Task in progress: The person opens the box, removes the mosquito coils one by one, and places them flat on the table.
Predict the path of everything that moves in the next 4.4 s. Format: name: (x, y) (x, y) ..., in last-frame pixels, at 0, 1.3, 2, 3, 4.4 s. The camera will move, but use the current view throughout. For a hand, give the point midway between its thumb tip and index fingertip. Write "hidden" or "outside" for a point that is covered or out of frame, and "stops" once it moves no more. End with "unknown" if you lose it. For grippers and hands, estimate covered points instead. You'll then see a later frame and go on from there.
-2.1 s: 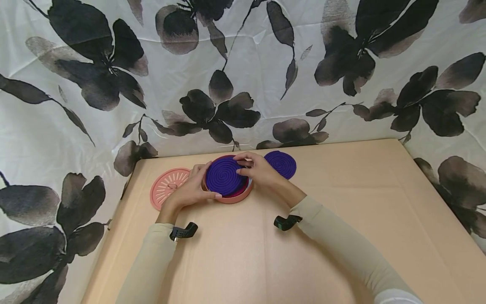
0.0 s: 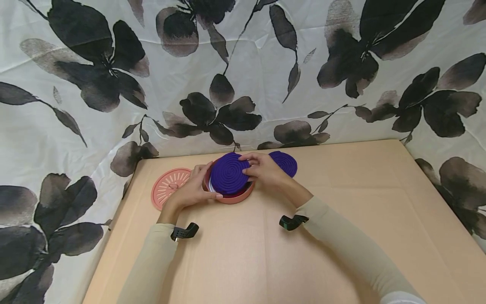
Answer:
purple spiral mosquito coil: (230, 173) (244, 171) (245, 170) (250, 171) (271, 167)
right hand: (239, 166) (253, 164) (253, 164) (259, 163) (281, 161)

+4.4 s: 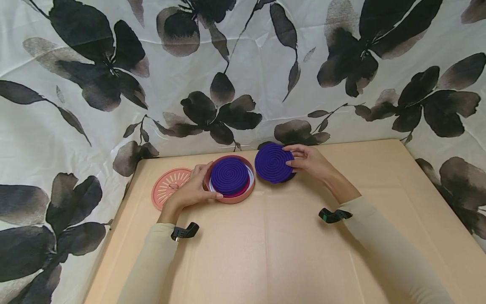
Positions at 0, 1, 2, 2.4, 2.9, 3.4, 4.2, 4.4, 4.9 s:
purple spiral mosquito coil: (274, 163) (290, 163) (308, 161) (313, 161) (318, 163) stops
right hand: (284, 156) (301, 155) (320, 154) (326, 154) (330, 155) (331, 156) (333, 153) (330, 149) (311, 144)

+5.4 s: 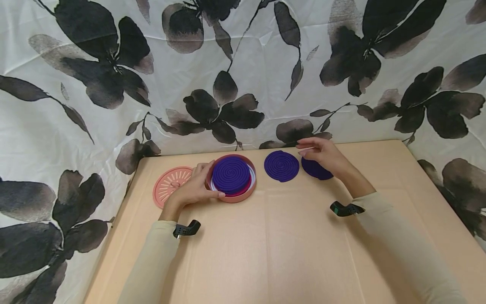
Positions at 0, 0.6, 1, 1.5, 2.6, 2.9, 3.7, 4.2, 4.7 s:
right hand: (300, 147) (283, 150) (271, 153) (258, 155) (242, 158) (239, 161) (230, 165) (232, 165) (237, 162)

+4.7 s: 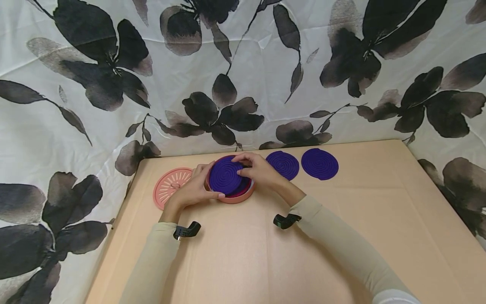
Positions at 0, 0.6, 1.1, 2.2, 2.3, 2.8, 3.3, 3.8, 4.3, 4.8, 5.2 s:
purple spiral mosquito coil: (227, 175) (228, 174) (229, 174) (233, 171) (233, 171) (241, 168) (251, 170) (263, 172) (270, 168) (280, 164) (290, 161)
right hand: (233, 167) (233, 173) (235, 170) (239, 166) (240, 166) (248, 161) (257, 162) (270, 162) (279, 159) (291, 154) (300, 152)

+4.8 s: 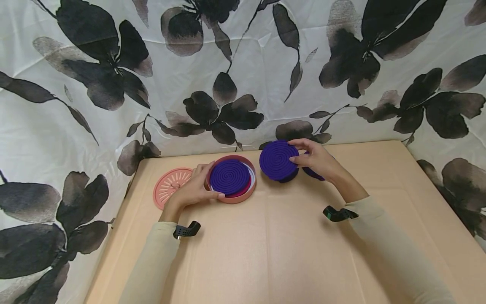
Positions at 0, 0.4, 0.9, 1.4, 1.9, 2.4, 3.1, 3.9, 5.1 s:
purple spiral mosquito coil: (279, 160) (288, 159) (299, 159) (309, 155) (323, 157) (334, 158) (348, 157) (359, 159) (358, 162)
right hand: (289, 151) (298, 149) (310, 149) (319, 145) (334, 147) (346, 148) (362, 145) (374, 147) (372, 154)

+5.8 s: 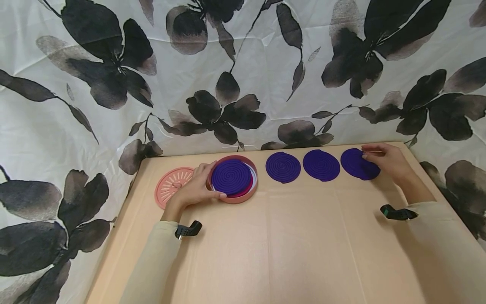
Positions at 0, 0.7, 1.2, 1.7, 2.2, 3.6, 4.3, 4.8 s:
right hand: (364, 151) (337, 149) (317, 146) (298, 150) (282, 157) (247, 165) (234, 171) (231, 173)

